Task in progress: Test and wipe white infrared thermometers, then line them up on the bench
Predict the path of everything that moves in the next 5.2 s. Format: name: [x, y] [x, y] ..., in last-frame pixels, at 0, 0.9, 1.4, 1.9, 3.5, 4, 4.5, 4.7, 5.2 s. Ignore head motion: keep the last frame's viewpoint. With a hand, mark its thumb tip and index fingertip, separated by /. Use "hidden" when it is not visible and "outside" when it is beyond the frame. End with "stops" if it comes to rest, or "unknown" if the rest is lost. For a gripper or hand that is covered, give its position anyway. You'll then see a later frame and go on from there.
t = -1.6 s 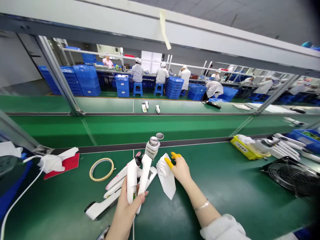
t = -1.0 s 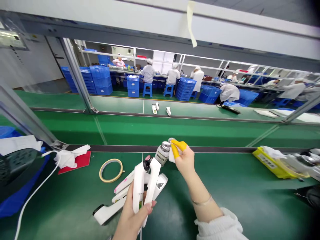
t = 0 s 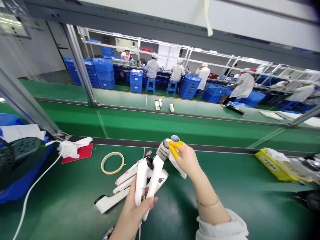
white wiping cloth: [175, 162] [173, 175] [169, 202] [173, 206] [185, 181] [187, 182] stops
pink and white toothbrush: [133, 168] [133, 168] [133, 168] [133, 168] [133, 168] [155, 165] [187, 160] [218, 195] [207, 211]
white infrared thermometer: [142, 179] [144, 180] [149, 188] [150, 192] [168, 211] [154, 202] [141, 194] [139, 186] [146, 188]
white infrared thermometer: [154, 180] [157, 182] [165, 189] [167, 194] [202, 226] [180, 210] [162, 197] [158, 186] [164, 191]
left hand: [153, 191]/[141, 176] [155, 194]/[142, 177] [160, 206]/[146, 179] [161, 212]/[148, 181] outside/[168, 201] unknown
right hand: [172, 148]/[168, 143] [177, 170]/[170, 165] [173, 198]/[166, 197] [180, 203]/[173, 196] [182, 173]/[176, 164] unknown

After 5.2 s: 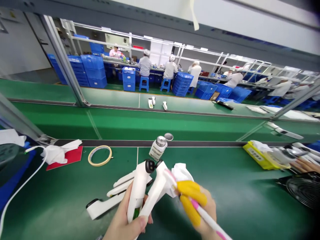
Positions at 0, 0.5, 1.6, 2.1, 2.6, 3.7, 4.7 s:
pink and white toothbrush: [198, 207] [208, 209] [222, 208] [206, 178] [194, 173] stops
white infrared thermometer: [138, 189] [140, 191] hidden [146, 194] [144, 193] [140, 184] [138, 192]
white infrared thermometer: [156, 190] [157, 192] hidden [162, 197] [162, 194] [154, 189] [161, 188]
right hand: [184, 201]/[180, 194] [186, 203]/[179, 201] [207, 206]/[200, 207] [204, 167]/[197, 164] [171, 200]/[170, 176] [158, 191]/[152, 190] [175, 177]/[163, 176]

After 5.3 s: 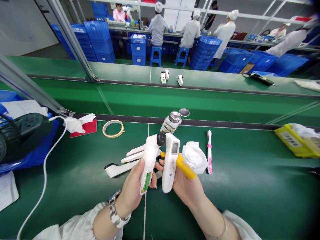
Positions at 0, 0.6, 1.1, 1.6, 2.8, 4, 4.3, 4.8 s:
white infrared thermometer: [170, 163] [173, 167] [176, 169] [181, 169] [187, 172] [179, 165] [173, 166] [164, 167]
left hand: [144, 158]/[159, 160] [145, 159]/[159, 158] [144, 157]/[162, 159] [145, 158]/[163, 160] [146, 159]/[161, 158] [164, 175]/[158, 156] [161, 172]/[155, 160] [144, 155]/[155, 154]
right hand: [181, 158]/[169, 153] [180, 157]/[169, 157] [181, 159]/[171, 158] [181, 162]/[174, 160] [195, 163]/[173, 158] [181, 163]/[177, 153] [178, 162]/[174, 149] [181, 158]/[168, 151]

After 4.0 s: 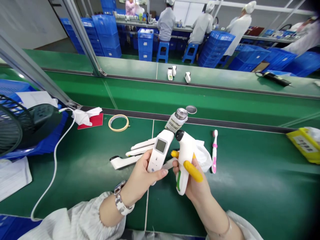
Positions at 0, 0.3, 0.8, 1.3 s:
white infrared thermometer: [158, 155] [156, 158] [153, 159] [153, 160]
white infrared thermometer: [185, 161] [177, 162] [169, 162] [169, 163]
left hand: [168, 169]/[163, 151] [166, 167]/[160, 155] [149, 150]/[159, 150] [149, 150]/[159, 147]
right hand: [187, 159]/[182, 149] [183, 158]/[179, 145] [187, 154]/[174, 146] [188, 154]/[173, 145]

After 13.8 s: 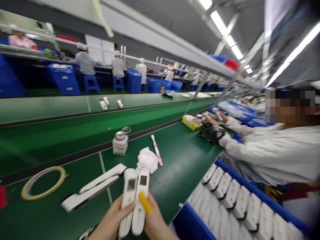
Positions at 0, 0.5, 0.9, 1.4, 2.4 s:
white infrared thermometer: [141, 200] [140, 194] [139, 194] stops
left hand: [135, 199]/[137, 193] [126, 191]/[132, 185] [125, 188]/[134, 185] [123, 187]/[131, 183] [120, 185]/[133, 184]
right hand: [138, 194]/[135, 188] [133, 202]/[135, 184] [137, 199]/[136, 184] [137, 194]/[134, 185] [143, 184]/[137, 182]

